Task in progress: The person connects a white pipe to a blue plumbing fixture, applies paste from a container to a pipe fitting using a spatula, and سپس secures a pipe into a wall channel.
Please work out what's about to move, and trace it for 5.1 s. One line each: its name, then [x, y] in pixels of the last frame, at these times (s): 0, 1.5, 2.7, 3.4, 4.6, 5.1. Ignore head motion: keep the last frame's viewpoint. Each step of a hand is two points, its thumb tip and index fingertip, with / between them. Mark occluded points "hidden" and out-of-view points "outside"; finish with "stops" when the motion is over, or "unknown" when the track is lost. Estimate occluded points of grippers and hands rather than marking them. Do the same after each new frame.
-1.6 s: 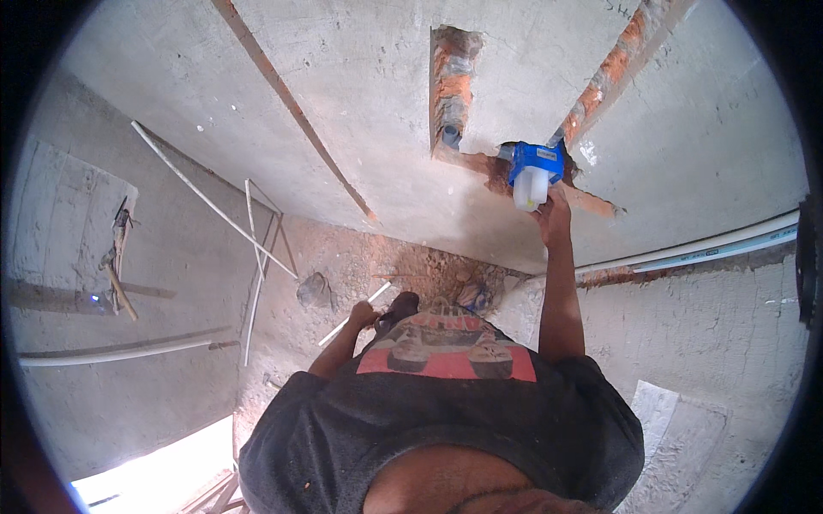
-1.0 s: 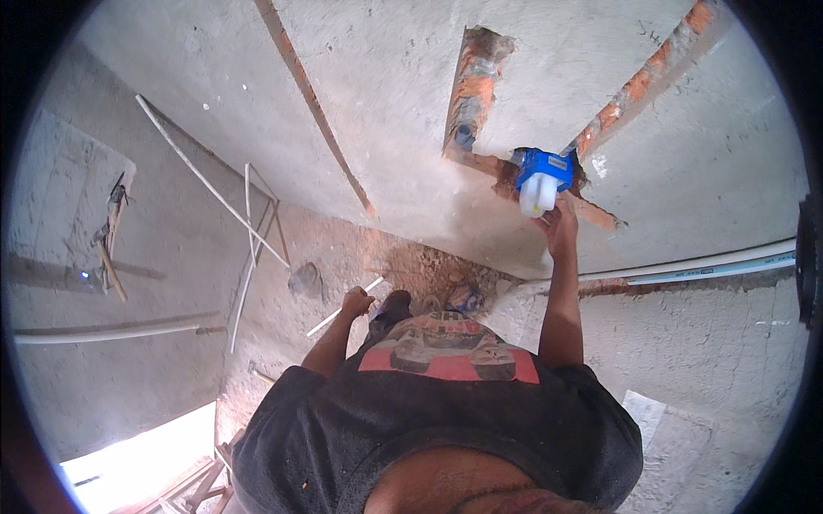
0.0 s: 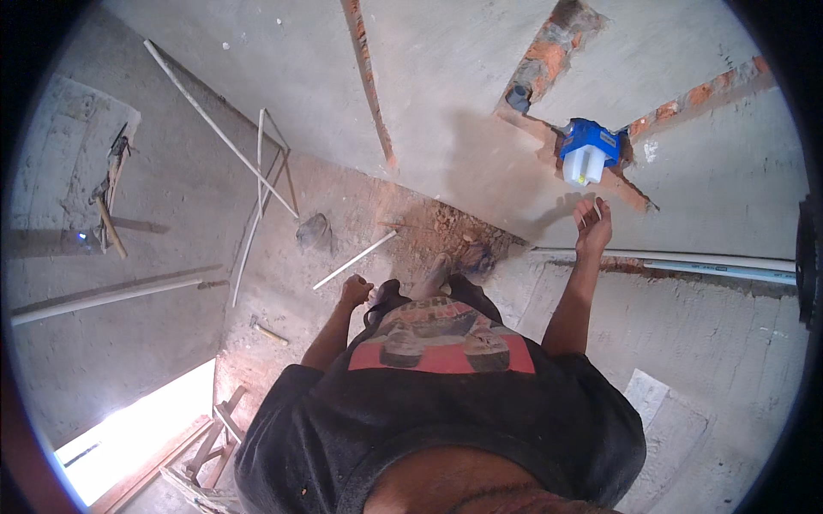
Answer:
white plastic pipe: [355, 260] [355, 260] [351, 256] [428, 237] [647, 26] [623, 5]
hacksaw blade: [417, 229] [417, 229] [351, 267] [506, 224] [745, 125] [722, 101]
left hand: [372, 285]/[365, 286] [390, 353]/[368, 341] [366, 337]/[346, 328] [393, 235]/[393, 216] [513, 122]/[504, 103] [525, 121]/[515, 100]
right hand: [606, 204]/[596, 199] [407, 256]/[408, 249] [385, 255]/[383, 253] [525, 254]/[520, 238] unknown

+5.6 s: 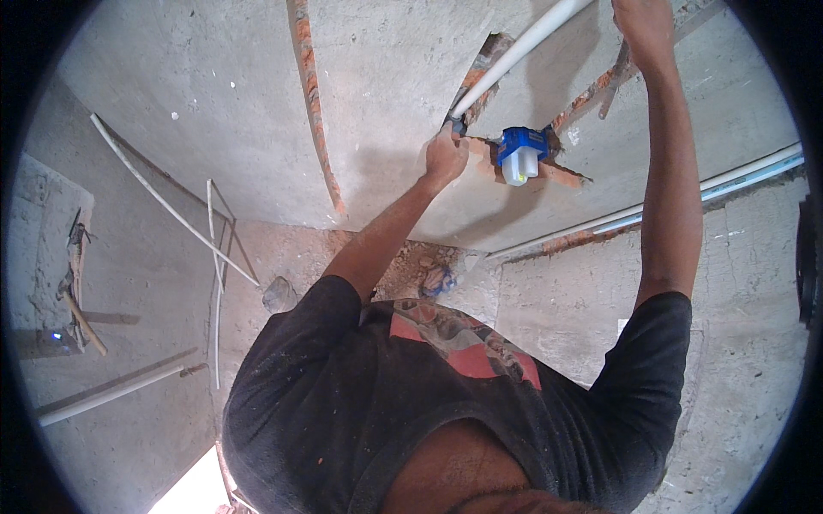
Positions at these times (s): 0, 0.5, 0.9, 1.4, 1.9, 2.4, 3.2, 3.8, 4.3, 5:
white plastic pipe: [530, 40] [536, 37] [538, 36] [535, 34] [538, 32] [532, 32] [522, 33] [522, 31] [514, 31] [513, 35]
hacksaw blade: [616, 75] [630, 75] [636, 75] [636, 68] [637, 67] [629, 64] [625, 65] [624, 66] [622, 68] [621, 73]
left hand: [466, 141]/[452, 126] [466, 140]/[449, 125] [467, 139]/[450, 125] [483, 102]/[468, 88] [504, 73]/[497, 68] [500, 71]/[493, 70] [495, 73]/[492, 74] [497, 72]/[491, 71] [491, 70]/[486, 70] [494, 65]/[490, 72]

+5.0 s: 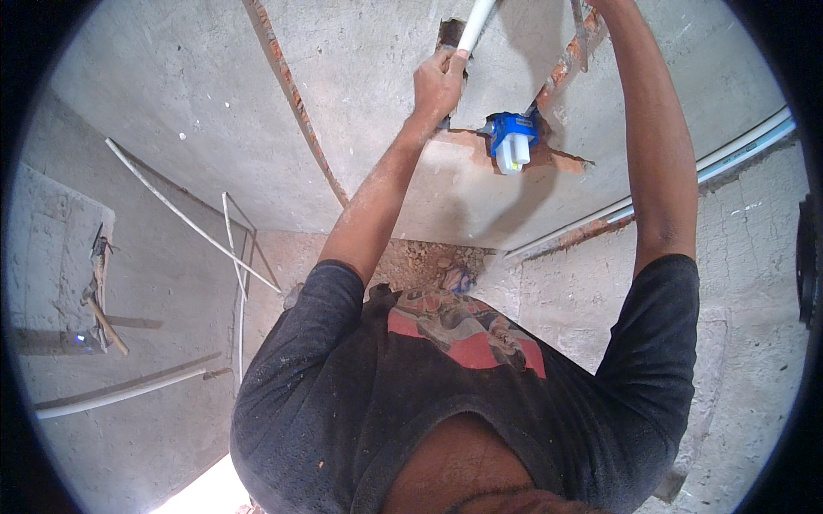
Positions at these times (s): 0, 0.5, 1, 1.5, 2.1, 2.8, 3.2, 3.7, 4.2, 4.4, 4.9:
white plastic pipe: [477, 21] [479, 18] [477, 19] [478, 17] [481, 11] [483, 10] [494, 19] [343, 191] [293, 315] [292, 311] [288, 303]
hacksaw blade: [580, 32] [580, 31] [580, 34] [579, 33] [577, 27] [574, 25] [521, 96] [471, 165] [387, 331] [373, 322] [294, 301]
left hand: [462, 54]/[463, 62] [463, 53]/[463, 67] [461, 54]/[463, 64] [461, 55]/[462, 64] [460, 54]/[462, 64] [464, 56]/[464, 62] [477, 53]/[464, 50] [336, 243]/[332, 242] [294, 340]/[296, 350] [290, 324]/[289, 333] [289, 310]/[289, 317]

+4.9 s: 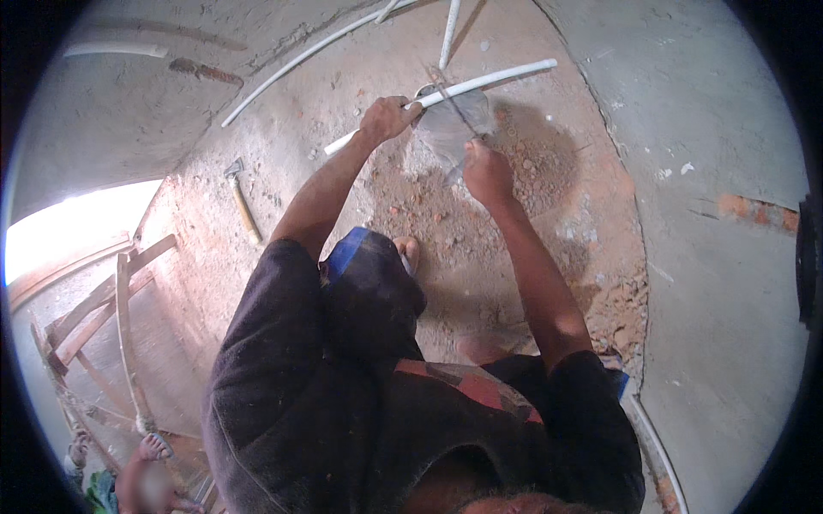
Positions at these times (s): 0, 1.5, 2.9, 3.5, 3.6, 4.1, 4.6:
hacksaw blade: [455, 108] [418, 89] [418, 93] [430, 113] [427, 105] [413, 86] [430, 111]
right hand: [468, 149]/[472, 153] [438, 132]/[443, 131] [438, 134]/[444, 134] [443, 141]/[450, 142] [443, 143]/[449, 145] [433, 124]/[438, 123] [442, 142]/[449, 144]

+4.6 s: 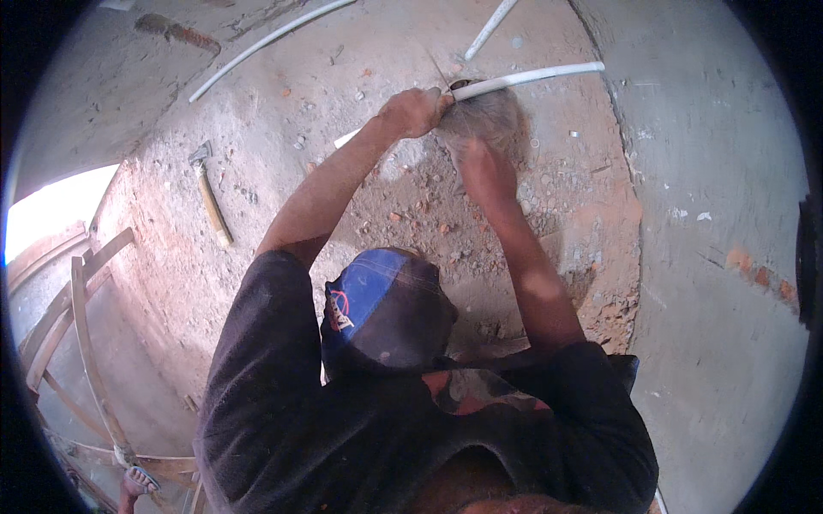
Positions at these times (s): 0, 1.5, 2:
right hand: [469, 146]/[474, 149] [475, 157]/[480, 153] [479, 165]/[483, 159]

